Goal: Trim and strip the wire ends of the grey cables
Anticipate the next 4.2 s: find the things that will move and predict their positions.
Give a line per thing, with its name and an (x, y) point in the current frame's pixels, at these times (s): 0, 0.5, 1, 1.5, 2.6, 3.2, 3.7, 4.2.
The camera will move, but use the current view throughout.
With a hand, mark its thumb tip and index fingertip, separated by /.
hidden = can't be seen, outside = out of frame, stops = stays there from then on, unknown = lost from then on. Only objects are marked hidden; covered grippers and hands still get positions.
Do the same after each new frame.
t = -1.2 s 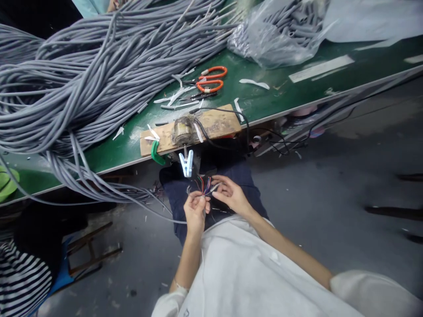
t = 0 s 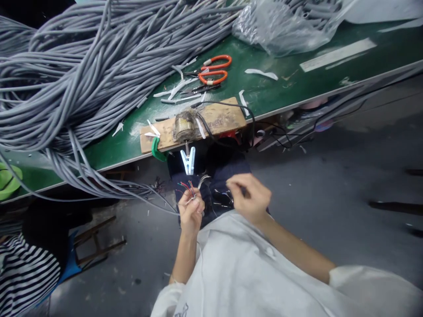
grey cable with coloured wire ends: (192, 196) (193, 207) (175, 213) (183, 188) (194, 229) (190, 207) (188, 187) (193, 190)
left hand: (198, 202)/(196, 192) (200, 207)/(196, 204) (186, 214)/(185, 214) (186, 185)/(186, 182) (200, 225)/(203, 226) (192, 203)/(195, 201) (189, 182)/(192, 180) (196, 185)/(200, 184)
right hand: (229, 180)/(225, 184) (203, 192)/(206, 199) (198, 156)/(198, 166) (189, 147)/(186, 166) (204, 205)/(200, 213) (198, 152)/(192, 167) (187, 147)/(183, 164) (194, 148)/(186, 166)

